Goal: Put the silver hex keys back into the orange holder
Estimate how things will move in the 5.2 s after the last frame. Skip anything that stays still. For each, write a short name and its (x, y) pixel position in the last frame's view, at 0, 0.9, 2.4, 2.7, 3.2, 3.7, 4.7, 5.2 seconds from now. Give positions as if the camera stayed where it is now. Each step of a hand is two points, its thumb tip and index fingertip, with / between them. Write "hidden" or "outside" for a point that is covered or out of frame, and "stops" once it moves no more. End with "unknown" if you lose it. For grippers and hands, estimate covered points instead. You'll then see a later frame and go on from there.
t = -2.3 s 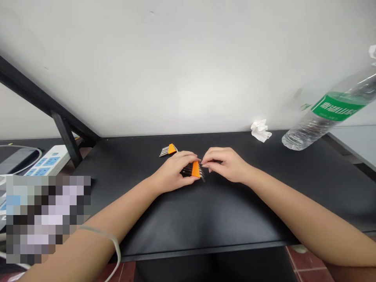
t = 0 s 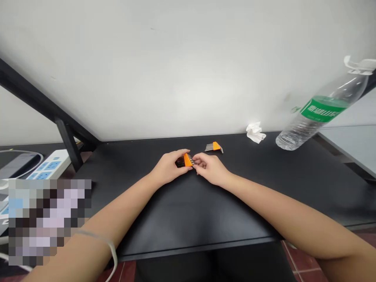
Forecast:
silver hex key: hidden hidden (204, 156) (202, 164) (202, 164) (202, 165) hidden hidden
silver hex key: hidden hidden hidden hidden hidden (206, 158) (203, 162) (202, 165)
silver hex key: hidden hidden hidden hidden hidden hidden (197, 160) (207, 159)
right hand: (194, 167)/(193, 163) (198, 166)/(195, 165) (214, 158)/(210, 159) (208, 167)/(208, 166) (199, 165)/(197, 164) (214, 158)/(212, 160) (202, 164)/(198, 163) (216, 159)/(213, 160)

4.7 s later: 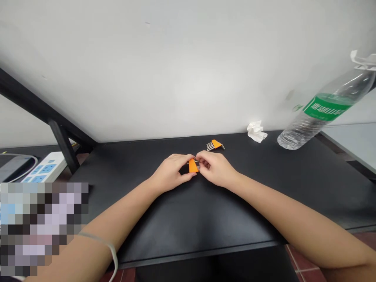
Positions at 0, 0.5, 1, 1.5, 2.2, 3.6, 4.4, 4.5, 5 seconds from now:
silver hex key: (197, 162) (207, 160) (205, 164) hidden hidden hidden hidden hidden hidden
left hand: (194, 173)/(196, 159) (189, 169)/(190, 157) (191, 171)/(192, 157) (196, 175)/(197, 161) (191, 171)/(191, 157) (194, 174)/(196, 159) (191, 169)/(190, 154) stops
right hand: (202, 166)/(198, 165) (216, 160)/(214, 161) (213, 162)/(207, 162) (201, 166)/(198, 166) (214, 163)/(210, 167) (207, 164)/(206, 166) (205, 173)/(206, 171) (206, 172)/(205, 171) (214, 160)/(211, 159)

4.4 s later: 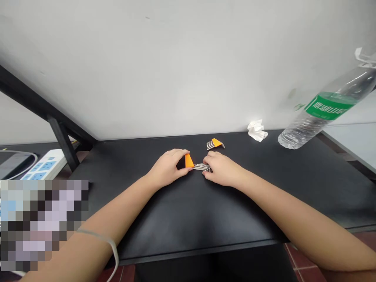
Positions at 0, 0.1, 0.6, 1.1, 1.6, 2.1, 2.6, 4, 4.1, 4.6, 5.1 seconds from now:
largest silver hex key: hidden hidden hidden (199, 165) (198, 160) (190, 170) (190, 171) (192, 167) (192, 167) (192, 168) hidden
silver hex key: hidden hidden hidden hidden hidden hidden hidden (198, 162) (198, 162) (195, 163) (193, 169)
right hand: (205, 172)/(206, 170) (206, 170)/(205, 170) (214, 159)/(211, 158) (210, 163)/(210, 165) (208, 158)/(205, 161) (199, 169)/(198, 169) (193, 173)/(197, 174) (208, 160)/(208, 166) (207, 160)/(207, 166) (209, 163)/(205, 168) (202, 170)/(193, 167)

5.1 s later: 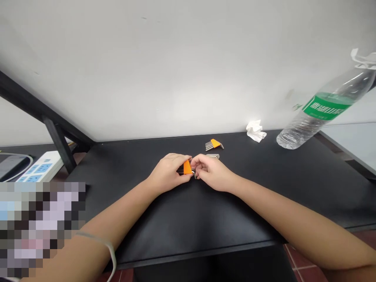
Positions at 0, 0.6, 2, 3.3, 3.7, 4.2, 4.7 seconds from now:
silver hex key: hidden (206, 155) (193, 169) hidden hidden hidden hidden
right hand: (200, 171)/(191, 168) (214, 158)/(213, 160) (199, 172)/(192, 168) (202, 166)/(201, 169) (198, 172)/(191, 171) (216, 154)/(215, 155) (216, 158)/(216, 162)

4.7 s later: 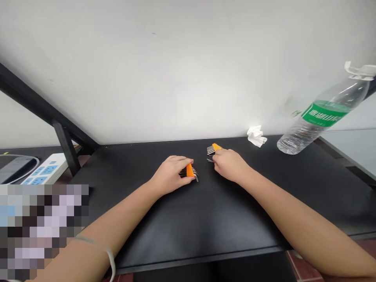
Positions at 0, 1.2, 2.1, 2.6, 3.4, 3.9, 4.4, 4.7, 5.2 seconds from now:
silver hex key: (210, 161) (198, 170) hidden hidden hidden hidden hidden hidden hidden
small silver hex key: hidden hidden (212, 169) (198, 166) (198, 171) hidden hidden hidden hidden
small silver hex key: hidden (214, 156) (214, 156) hidden hidden (213, 156) (213, 155) (213, 165) (200, 166)
right hand: (219, 162)/(218, 166) (204, 174)/(198, 173) (220, 170)/(219, 171) (206, 167)/(206, 170) (197, 171)/(202, 172) (219, 157)/(219, 159) (220, 157)/(218, 157) (219, 170)/(221, 171) (209, 170)/(209, 173)

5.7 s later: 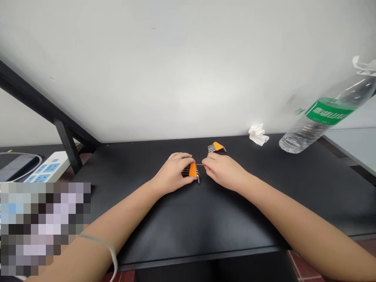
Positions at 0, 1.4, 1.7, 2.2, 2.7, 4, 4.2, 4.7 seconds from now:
orange hex key holder: (217, 146) (209, 155) (203, 159) (196, 165) (195, 165) (190, 163) (193, 162) (201, 158)
orange hex key holder: (193, 170) (181, 157) (179, 153) stops
bunch of silver hex keys: (211, 149) (203, 159) (196, 163) (199, 162) (203, 162) (212, 162) (210, 165) (207, 175)
left hand: (193, 176)/(196, 163) (183, 161)/(183, 152) (198, 174)/(195, 156) (197, 172)/(197, 164) (196, 171)/(193, 169) (191, 169)/(189, 164) (194, 168)/(193, 161) (202, 164)/(202, 155)
right hand: (207, 167)/(207, 170) (216, 159)/(218, 159) (210, 161)/(210, 162) (203, 166)/(202, 165) (208, 162)/(208, 166) (219, 162)/(217, 154) (219, 162)/(214, 161) (215, 165)/(214, 160)

